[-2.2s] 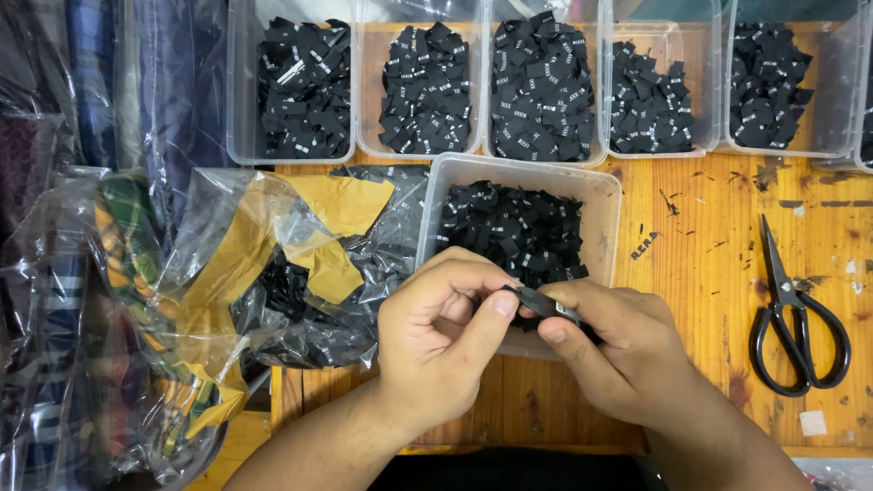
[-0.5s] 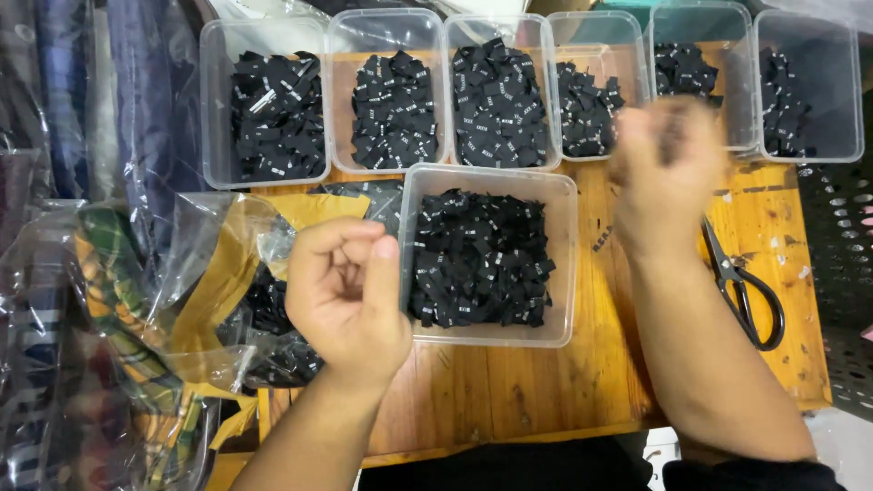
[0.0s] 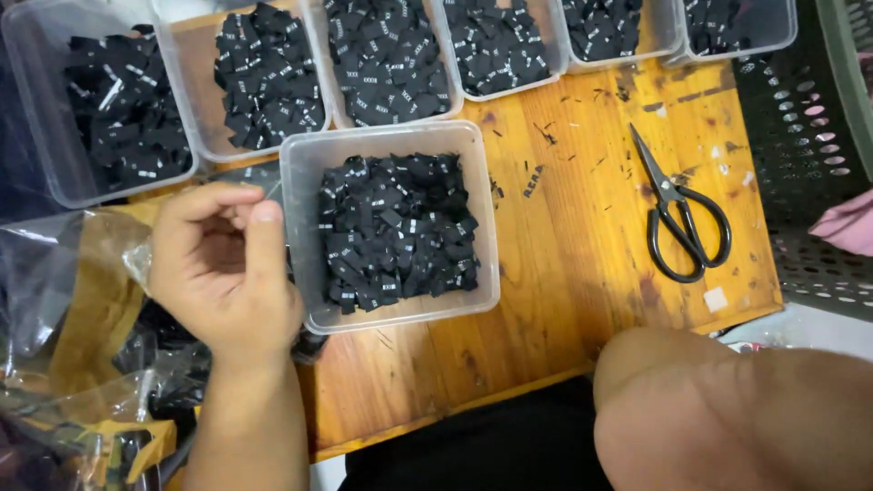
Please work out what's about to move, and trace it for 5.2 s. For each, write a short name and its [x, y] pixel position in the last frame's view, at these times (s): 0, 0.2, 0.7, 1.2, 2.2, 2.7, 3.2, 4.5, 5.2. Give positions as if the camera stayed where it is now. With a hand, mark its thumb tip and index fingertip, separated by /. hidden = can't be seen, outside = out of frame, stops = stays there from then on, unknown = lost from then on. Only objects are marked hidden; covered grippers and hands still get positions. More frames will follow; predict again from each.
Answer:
black thread snips: hidden hidden [666, 226] [642, 189] [468, 275] [464, 279] [464, 281] [489, 267] [504, 262]
small black fabric label: hidden hidden hidden [327, 215] [385, 271] [395, 277] [401, 279] [395, 279] [402, 256]
left hand: [261, 197]/[253, 195] [295, 208]/[300, 204] [340, 255]/[337, 234] [332, 228]/[337, 225] [380, 278]/[380, 263] [391, 286]/[390, 271] [398, 288]/[395, 275] [377, 284]/[382, 271] [378, 292]/[395, 252]

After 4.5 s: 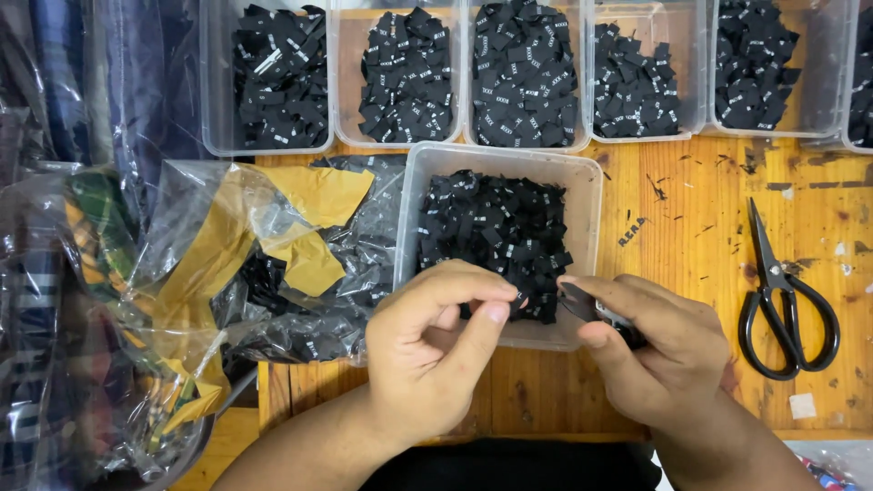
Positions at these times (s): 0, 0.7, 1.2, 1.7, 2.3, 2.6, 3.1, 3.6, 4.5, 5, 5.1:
black thread snips: [603, 312] [615, 310] [617, 322] [604, 319] [615, 320] [607, 322] [604, 322] [614, 322] [566, 320] stops
small black fabric label: [518, 301] [530, 281] [566, 309] [553, 328] [539, 312] [549, 322] [549, 330] [517, 302] stops
left hand: [498, 302]/[508, 290] [494, 308]/[528, 276] [533, 334]/[559, 301] [539, 331]/[542, 326] [531, 323]/[512, 316] [546, 330]/[531, 321] [544, 336]/[537, 315] [512, 311]/[523, 291] [509, 315]/[509, 301] stops
right hand: [583, 331]/[571, 279] [593, 329]/[576, 281] [574, 325]/[583, 331] [565, 335]/[568, 312] [571, 323]/[570, 311] [563, 329]/[567, 321] [569, 327]/[569, 329] [606, 339]/[572, 304] [552, 343]/[533, 299] stops

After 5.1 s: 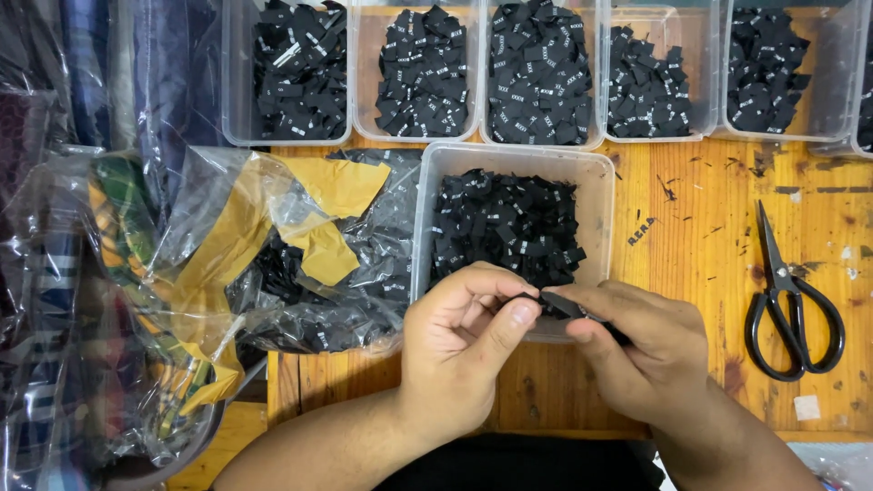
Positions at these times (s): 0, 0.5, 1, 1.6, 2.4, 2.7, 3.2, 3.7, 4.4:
black thread snips: [584, 314] [585, 313] [580, 316] [588, 314] [629, 310] [662, 299] [684, 258] [680, 161] [514, 91]
small black fabric label: [528, 296] [533, 296] [529, 299] [533, 301] [574, 323] [591, 315] [606, 258] [606, 159] [462, 111]
left hand: [528, 307]/[528, 297] [528, 307]/[532, 291] [527, 310]/[528, 297] [528, 310]/[530, 297] [556, 333]/[558, 298] [555, 333]/[564, 304] [439, 217]/[449, 208] [410, 211]/[424, 182] [393, 207]/[376, 190]
right hand: [569, 331]/[551, 293] [575, 336]/[555, 291] [566, 338]/[548, 295] [574, 332]/[556, 294] [599, 324]/[580, 297] [612, 306]/[603, 306] [633, 254]/[630, 255] [628, 159]/[634, 158] [472, 95]/[478, 95]

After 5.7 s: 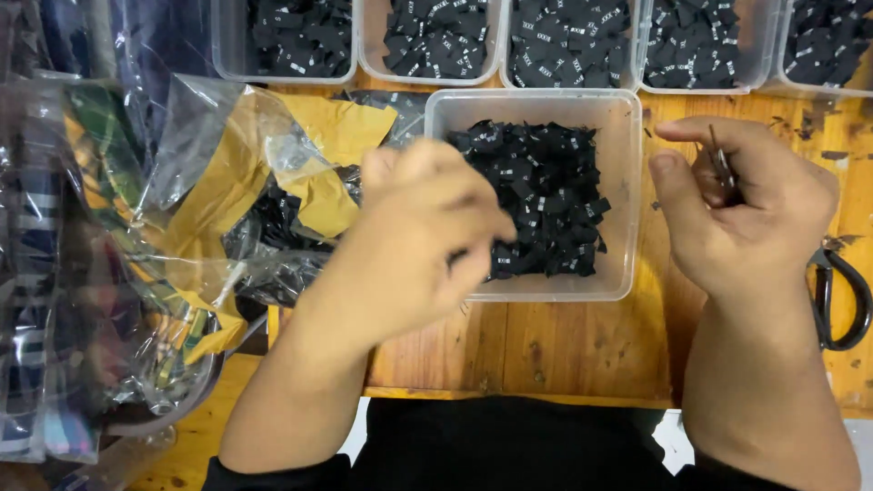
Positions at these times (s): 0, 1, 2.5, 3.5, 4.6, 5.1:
black thread snips: [722, 166] [712, 189] [739, 213] [655, 242] stops
small black fabric label: hidden [517, 209] [642, 206] [655, 230] [645, 233] [654, 232]
left hand: [480, 230]/[502, 236] [521, 216]/[520, 215] [649, 218]/[667, 185] [634, 229]/[638, 222] [636, 235]/[633, 233] [639, 233]/[638, 221]
right hand: [665, 145]/[672, 132] [657, 174]/[651, 160] [658, 202]/[650, 196] [653, 270]/[625, 249] [650, 271]/[621, 249] [658, 260]/[626, 245]

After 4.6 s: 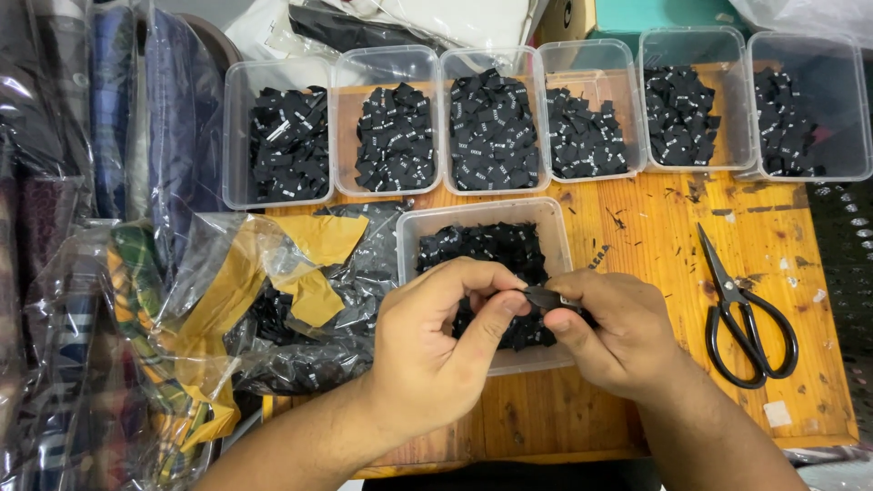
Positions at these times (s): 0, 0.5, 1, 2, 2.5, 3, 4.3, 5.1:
black thread snips: [559, 301] [562, 297] [577, 276] [575, 285] [589, 280] [593, 289] [548, 293] [551, 297]
left hand: [515, 294]/[516, 293] [514, 293]/[517, 285] [501, 288]/[535, 269] [532, 298]/[546, 281] [525, 291]/[515, 273] [540, 301]/[544, 274] [519, 292]/[521, 280] [520, 293]/[522, 281]
right hand: [554, 321]/[541, 307] [561, 312]/[546, 303] [580, 298]/[560, 286] [542, 300]/[554, 310] [559, 294]/[552, 278] [555, 294]/[556, 295] [549, 307]/[526, 299] [551, 306]/[528, 299]

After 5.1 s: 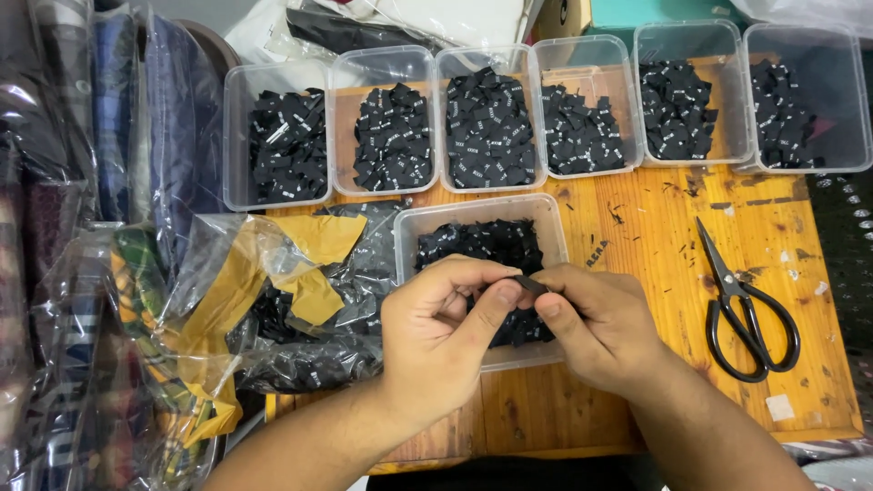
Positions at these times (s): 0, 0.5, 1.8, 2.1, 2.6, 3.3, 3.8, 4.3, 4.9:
black thread snips: [546, 292] [546, 282] [605, 187] [603, 192] [553, 284] [591, 261] [624, 225] [514, 309] [529, 292]
small black fabric label: [513, 280] [515, 278] [558, 201] [556, 208] [499, 292] hidden hidden hidden hidden
left hand: [512, 287]/[514, 275] [510, 283]/[515, 272] [450, 303]/[464, 283] [451, 282]/[465, 267] [482, 305]/[482, 301] [371, 204]/[371, 161] [433, 301]/[458, 295] [428, 285]/[450, 278] [424, 274]/[445, 273]
right hand: [545, 301]/[523, 295] [552, 299]/[527, 292] [578, 196]/[616, 233] [577, 205]/[605, 235] [522, 287]/[514, 287] [558, 265]/[544, 248] [603, 221]/[570, 221] [494, 320]/[508, 304] [510, 300]/[510, 297]

